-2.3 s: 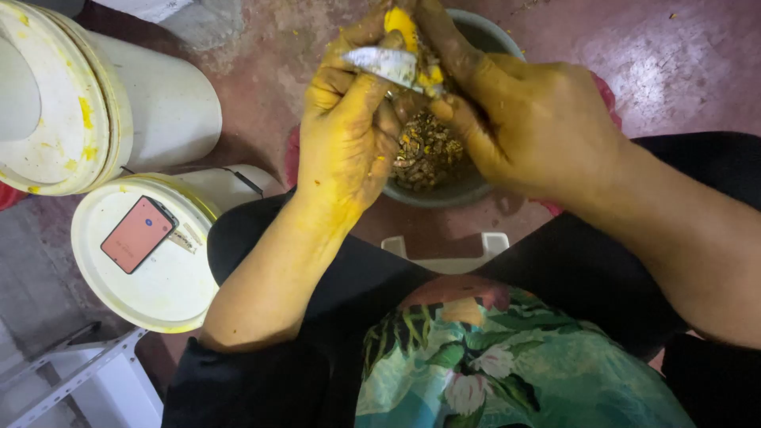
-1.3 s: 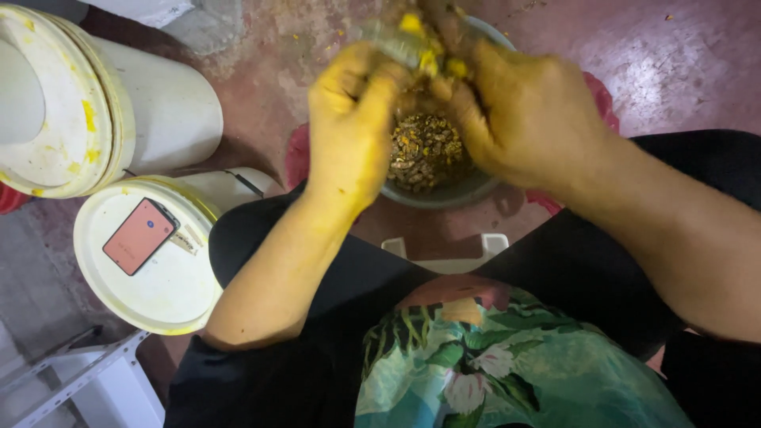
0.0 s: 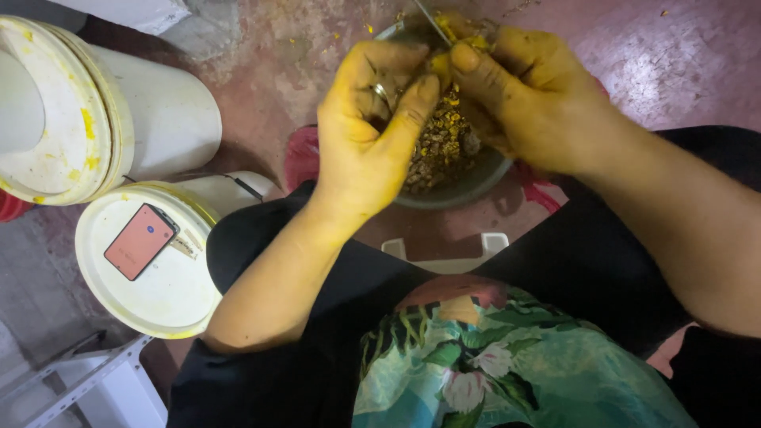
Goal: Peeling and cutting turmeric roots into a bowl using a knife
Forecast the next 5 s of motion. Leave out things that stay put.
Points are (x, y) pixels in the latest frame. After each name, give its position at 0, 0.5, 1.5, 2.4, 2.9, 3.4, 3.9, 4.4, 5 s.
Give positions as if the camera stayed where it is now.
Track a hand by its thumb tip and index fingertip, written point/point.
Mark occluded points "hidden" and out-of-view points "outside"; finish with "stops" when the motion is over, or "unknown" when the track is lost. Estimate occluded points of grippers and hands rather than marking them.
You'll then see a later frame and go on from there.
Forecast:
small paring knife: (436, 26) (420, 31) (438, 29) (397, 99) (392, 67) (392, 76) (404, 81) (407, 52) (408, 39)
turmeric root piece: (441, 64) (440, 51) (395, 38) (404, 49) (401, 42) (403, 43) (421, 45) (420, 81) (425, 77)
left hand: (429, 84)/(419, 65) (408, 67)/(396, 40) (377, 47)/(390, 12) (388, 62)/(391, 19) (394, 76)/(391, 38) (403, 75)/(393, 22) (404, 78)/(410, 29) (403, 73)/(424, 55) (412, 74)/(431, 37)
right hand: (461, 57)/(438, 62) (458, 83)/(435, 14) (487, 65)/(454, 36) (434, 115)/(424, 23) (431, 96)/(415, 18) (431, 104)/(421, 18) (447, 114)/(440, 27) (437, 87)/(425, 19) (440, 78)/(423, 28)

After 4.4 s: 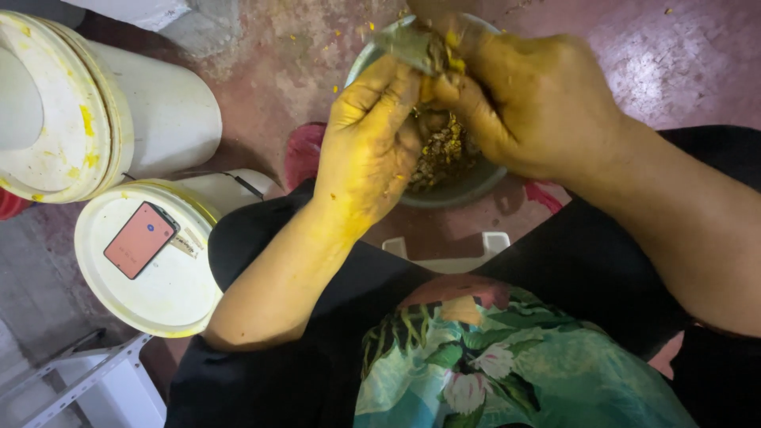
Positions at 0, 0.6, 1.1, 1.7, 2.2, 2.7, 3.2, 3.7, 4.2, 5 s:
small paring knife: (413, 49) (414, 36) (412, 37) (417, 36) (423, 41) (431, 18) (432, 28) (427, 36) (461, 9) (409, 78)
turmeric root piece: (426, 78) (430, 74) (430, 69) (429, 48) (434, 42) (441, 49) (437, 53) (434, 38) (437, 43) (410, 36)
left hand: (409, 70)/(431, 52) (418, 71)/(438, 33) (416, 62)/(436, 32) (415, 57)/(438, 18) (429, 67)/(446, 75) (438, 76)/(463, 40) (442, 78)/(461, 50) (434, 77)/(439, 39) (423, 61)/outside (396, 68)/(401, 22)
right hand: (443, 84)/(432, 15) (447, 76)/(429, 24) (447, 76)/(442, 15) (448, 79)/(448, 46) (455, 81)/(446, 52) (460, 66)/(447, 54) (464, 80)/(438, 22) (463, 84)/(432, 17) (491, 39)/(491, 69) (443, 106)/(435, 13)

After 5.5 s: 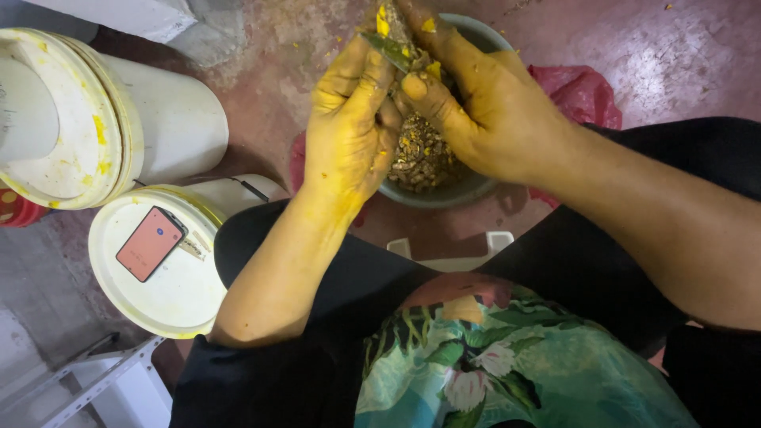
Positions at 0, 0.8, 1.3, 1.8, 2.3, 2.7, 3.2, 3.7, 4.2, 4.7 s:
small paring knife: (392, 52) (397, 76) (403, 39) (406, 43) (405, 23) (402, 51) (429, 17) (444, 27) (405, 56) (409, 90)
turmeric root piece: (390, 29) (404, 45) (405, 63) (410, 70) (410, 67) (403, 61) (395, 40) (407, 58) (380, 78) (391, 71)
left hand: (382, 58)/(373, 64) (378, 72)/(387, 50) (387, 62)/(402, 47) (395, 67)/(414, 47) (393, 72)/(411, 49) (389, 62)/(402, 74) (376, 55)/(383, 28) (388, 53)/(408, 26) (366, 34)/(404, 49) (346, 28)/(438, 50)
right hand: (410, 82)/(400, 20) (422, 103)/(412, 22) (420, 69)/(444, 70) (424, 70)/(399, 13) (424, 57)/(401, 10) (418, 81)/(404, 11) (455, 55)/(433, 2) (462, 51)/(463, 19) (409, 107)/(432, 55) (415, 106)/(446, 100)

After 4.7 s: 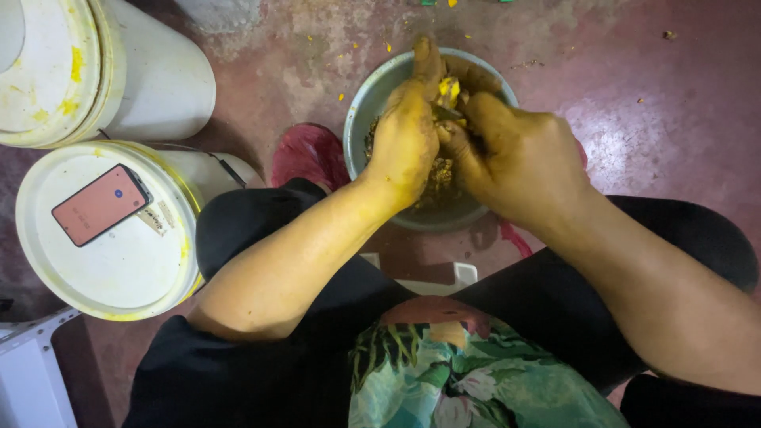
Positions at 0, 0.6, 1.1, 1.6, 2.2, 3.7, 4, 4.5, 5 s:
small paring knife: (448, 114) (463, 98) (463, 101) (458, 96) (445, 94) (480, 73) (497, 65) (479, 87) (504, 61)
turmeric root piece: (448, 92) (442, 98) (447, 102) (446, 95) (432, 88) (446, 68) (473, 59) (488, 64) (483, 76)
left hand: (423, 40)/(493, 86) (441, 40)/(492, 87) (452, 48)/(508, 68) (443, 40)/(505, 59) (422, 32)/(482, 61) (437, 40)/(481, 36) (464, 57)/(480, 37) (472, 86)/(492, 47) (479, 95)/(494, 67)
right hand: (451, 130)/(479, 132) (463, 136)/(493, 98) (452, 122)/(473, 136) (456, 117)/(471, 132) (440, 121)/(454, 127) (481, 101)/(509, 103) (498, 90)/(513, 78) (484, 103)/(518, 15) (508, 77)/(495, 21)

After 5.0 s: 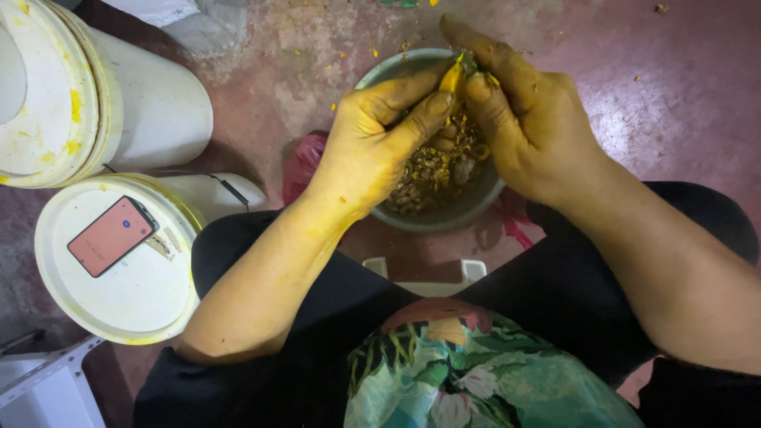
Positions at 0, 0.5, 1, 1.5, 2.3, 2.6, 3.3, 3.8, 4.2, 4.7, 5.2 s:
small paring knife: (467, 65) (467, 64) (431, 112) (436, 78) (428, 93) (433, 106) (455, 75) (458, 82) (462, 74) (462, 86) (450, 92)
turmeric root piece: (451, 81) (444, 70) (433, 69) (425, 62) (437, 70) (442, 75) (444, 95) (446, 94) (448, 96) (447, 89) (450, 77)
left hand: (448, 101)/(462, 70) (441, 88)/(450, 60) (418, 74)/(425, 47) (422, 88)/(425, 55) (424, 96)/(427, 56) (425, 92)/(428, 55) (431, 97)/(441, 76) (432, 94)/(433, 81) (438, 99)/(433, 80) (430, 90)/(430, 73) (435, 84)/(419, 81)
right hand: (472, 81)/(454, 26) (472, 86)/(455, 23) (440, 130)/(463, 35) (444, 99)/(441, 31) (443, 111)/(448, 22) (439, 119)/(459, 16) (459, 92)/(438, 45) (466, 106)/(449, 36) (474, 100)/(437, 58) (472, 110)/(442, 45) (453, 114)/(454, 32)

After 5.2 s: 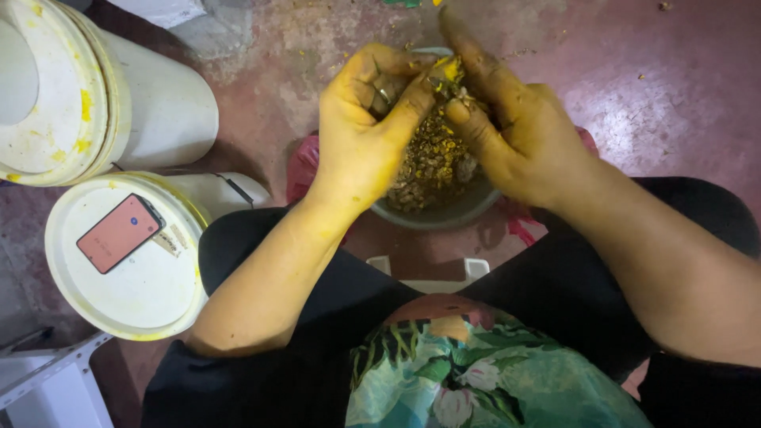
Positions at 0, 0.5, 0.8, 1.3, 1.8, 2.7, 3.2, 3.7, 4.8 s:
small paring knife: (449, 87) (456, 80) (452, 68) (464, 60) (469, 76) (449, 93) (510, 110) (440, 102) (452, 74)
turmeric root piece: (449, 73) (448, 77) (449, 79) (448, 88) (444, 95) (448, 86) (441, 65) (448, 77) (448, 107)
left hand: (435, 79)/(419, 77) (435, 88)/(428, 80) (444, 96)/(428, 91) (448, 110)/(429, 72) (448, 108)/(437, 89) (415, 111)/(418, 114) (437, 76)/(432, 48) (427, 86)/(444, 54) (432, 106)/(445, 87)
right hand: (453, 109)/(453, 28) (457, 99)/(450, 24) (462, 93)/(441, 50) (483, 85)/(454, 46) (473, 94)/(443, 60) (457, 116)/(448, 41) (503, 54)/(463, 19) (453, 125)/(471, 29) (459, 91)/(433, 50)

